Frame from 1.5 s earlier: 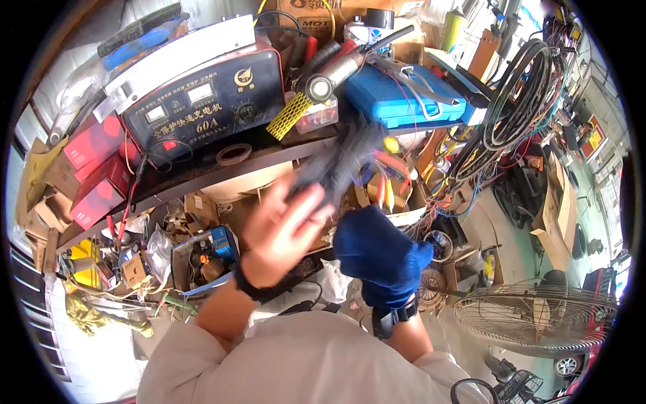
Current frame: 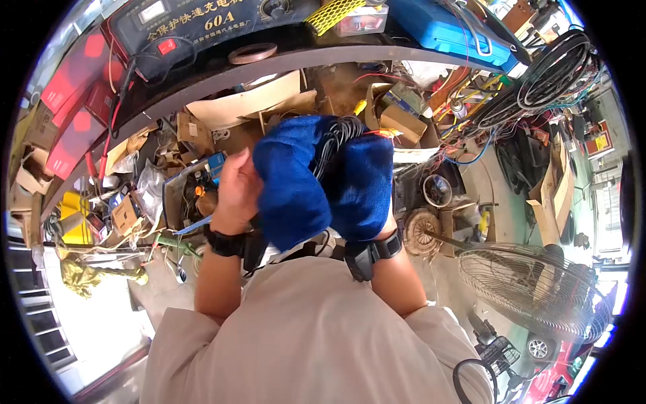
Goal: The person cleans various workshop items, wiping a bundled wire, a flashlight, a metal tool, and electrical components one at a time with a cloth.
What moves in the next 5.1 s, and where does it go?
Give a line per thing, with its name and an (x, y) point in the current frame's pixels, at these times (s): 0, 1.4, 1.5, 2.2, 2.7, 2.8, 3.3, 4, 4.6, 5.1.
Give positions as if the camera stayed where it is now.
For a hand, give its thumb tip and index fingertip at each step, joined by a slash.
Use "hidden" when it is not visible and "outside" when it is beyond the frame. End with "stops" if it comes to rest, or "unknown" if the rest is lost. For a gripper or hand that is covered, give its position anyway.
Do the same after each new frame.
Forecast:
blue cloth: (321, 182) (349, 167) (350, 170) (348, 173) (365, 179) (364, 180) (353, 175) (333, 175) (331, 183) (332, 194)
black wire bundle with colored clips: (338, 139) (347, 126) (345, 129) (340, 131) (351, 138) (353, 131) (357, 124) (337, 121) (350, 138) (317, 157)
left hand: (249, 149)/(271, 143) (332, 190)/(312, 158) (335, 191)/(311, 156) (323, 173)/(303, 144) (311, 165)/(323, 146) (325, 177)/(326, 151) (328, 175)/(312, 146) (318, 173)/(306, 152) (297, 166)/(295, 158) (310, 171)/(307, 151)
right hand: (328, 174)/(337, 155) (360, 161)/(347, 135) (340, 160)/(342, 136) (350, 169)/(353, 143) (350, 157)/(361, 129) (352, 169)/(359, 138) (367, 151)/(355, 134) (329, 164)/(334, 144) (308, 180)/(315, 164) (325, 192)/(327, 174)

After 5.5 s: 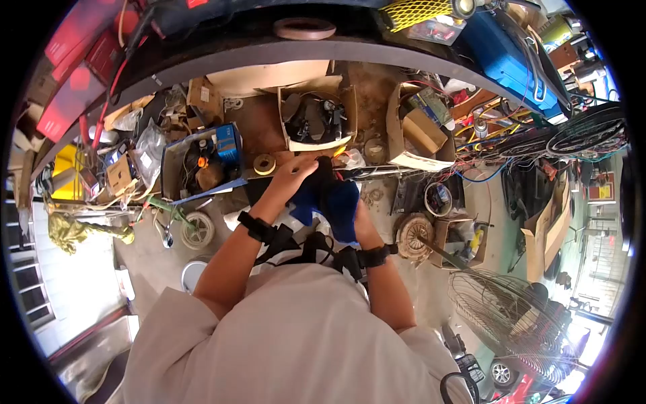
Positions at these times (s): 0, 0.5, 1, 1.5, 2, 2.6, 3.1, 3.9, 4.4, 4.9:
blue cloth: (334, 204) (350, 192) (379, 209) (409, 189) (489, 193) (449, 193) (445, 203) (421, 201) (413, 197) (433, 209)
black wire bundle with colored clips: (323, 175) (318, 135) hidden hidden hidden hidden hidden hidden hidden hidden
metal tool with yellow mesh handle: (432, 10) (432, 10) (432, 10) (432, 10) (432, 10) outside (401, 180) (382, 183) (374, 176) (374, 169)
left hand: (315, 164)/(316, 161) (316, 124)/(323, 129) (308, 87)/(305, 85) (328, 106)/(326, 96) (404, 65)/(402, 23) (439, 15)/outside (399, 197)/(406, 206) (382, 206)/(377, 198) (378, 203)/(367, 190) (375, 188)/(373, 164)
right hand: (339, 201)/(334, 185) (343, 195)/(346, 171) (364, 205)/(370, 188) (398, 193)/(409, 174) (455, 167)/(491, 148) (421, 200)/(447, 167) (425, 182)/(437, 157) (398, 189)/(409, 163) (385, 182)/(403, 156) (405, 207)/(420, 175)

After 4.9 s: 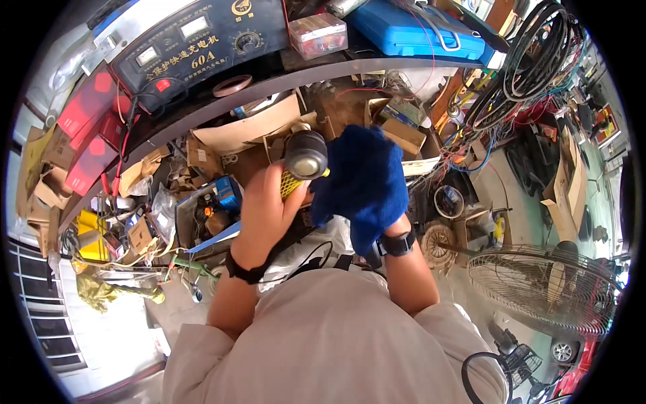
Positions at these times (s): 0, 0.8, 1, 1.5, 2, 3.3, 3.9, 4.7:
blue cloth: (363, 184) (358, 175) (367, 179) (342, 182) (349, 190) (417, 192) (408, 136) (375, 161)
metal tool with yellow mesh handle: (301, 167) (331, 181) (335, 188) (332, 188) (334, 199) hidden hidden hidden
left hand: (307, 182)/(297, 163) (335, 196)/(323, 184) (338, 206)/(334, 199) (324, 201)/(317, 194) (328, 207)/(321, 198) (299, 127)/(295, 122) (246, 111)/(230, 94) (222, 89)/(214, 88)
right hand: (335, 189)/(340, 159) (355, 150)/(341, 156) (343, 167)/(347, 159) (333, 161)/(328, 159) (351, 174)/(343, 170) (401, 197)/(413, 177) (393, 127)/(400, 109) (383, 136)/(357, 130)

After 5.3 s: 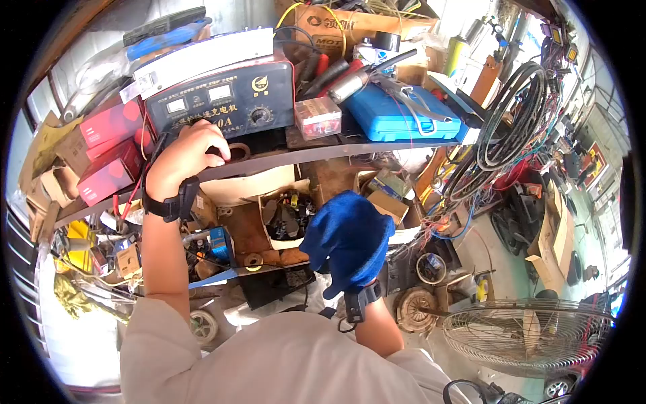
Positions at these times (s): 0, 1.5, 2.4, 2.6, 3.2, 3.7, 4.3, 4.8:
blue cloth: (348, 240) (295, 255) (312, 240) (305, 248) (310, 259) (328, 250) (354, 260) (401, 215)
brown ring-shaped roll: (236, 153) (301, 228) hidden hidden hidden (309, 244) hidden hidden
left hand: (220, 162)/(223, 157) (303, 244)/(296, 233) (292, 228)/(293, 219) (292, 229)/(291, 219) (300, 247)/(299, 242) (310, 235)/(313, 241) (272, 199)/(269, 200) (309, 192)/(313, 179)
right hand: (365, 219)/(340, 212) (304, 245)/(301, 241) (300, 228)/(301, 234) (298, 235)/(295, 228) (315, 242)/(308, 239) (315, 241)/(316, 243) (340, 262)/(346, 253) (393, 217)/(404, 199)

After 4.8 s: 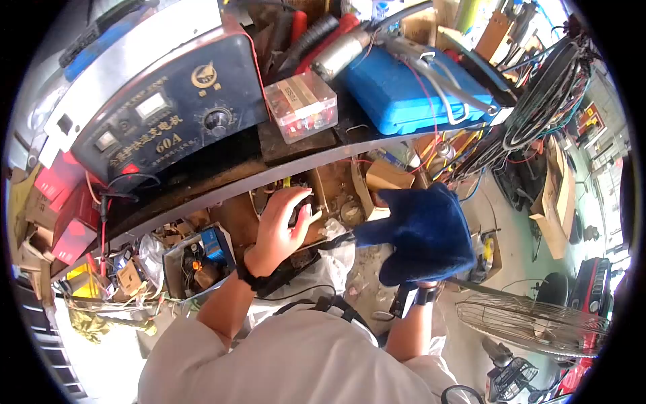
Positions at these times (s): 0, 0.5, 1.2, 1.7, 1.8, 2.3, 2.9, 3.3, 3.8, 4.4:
blue cloth: (424, 234) (414, 248) (415, 256) (383, 264) (365, 270) (351, 274) (296, 271) (305, 270) stops
metal cylinder with black hose and red wire: (341, 55) (346, 48) (317, 19) (287, 183) (330, 226) (342, 234) (335, 237) (335, 214) (362, 221) (343, 226)
left hand: (303, 204)/(305, 190) (356, 75)/(340, 40) (318, 35)/(322, 39) (324, 275)/(298, 224) (333, 277)/(318, 250) (287, 258)/(286, 247) (275, 268)/(288, 249) (323, 268)/(323, 248) (334, 271)/(331, 255) (305, 279)/(307, 261)
right hand: (415, 239)/(427, 211) (425, 239)/(418, 213) (428, 240)/(417, 219) (358, 264)/(365, 222) (336, 275)/(341, 235) (356, 251)/(336, 246) (354, 249)/(339, 242) (301, 262)/(298, 251) (330, 243)/(321, 242) (315, 249)/(302, 250)

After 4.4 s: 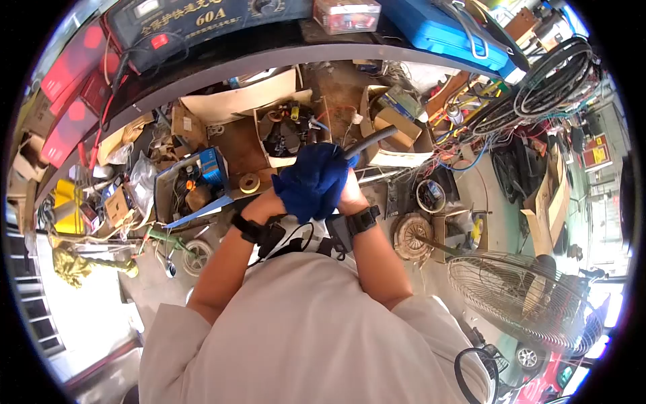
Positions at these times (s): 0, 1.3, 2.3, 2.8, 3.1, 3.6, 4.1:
blue cloth: (313, 182) (316, 173) (330, 173) (308, 169) (299, 163) (293, 167) (299, 173)
metal cylinder with black hose and red wire: (353, 149) (331, 155) (316, 134) (308, 123) (303, 127) (304, 130) (322, 131)
left hand: (308, 197)/(312, 179) (319, 187)/(320, 158) (330, 176)/(330, 169) (303, 157)/(303, 149) (292, 141)/(300, 136) (283, 144)/(283, 141) (281, 157)/(286, 153)
right hand: (329, 155)/(314, 156) (351, 146)/(346, 143) (353, 144)/(342, 142) (334, 165)/(327, 144) (307, 170)/(301, 154) (306, 168)/(303, 168) (318, 164)/(312, 167)

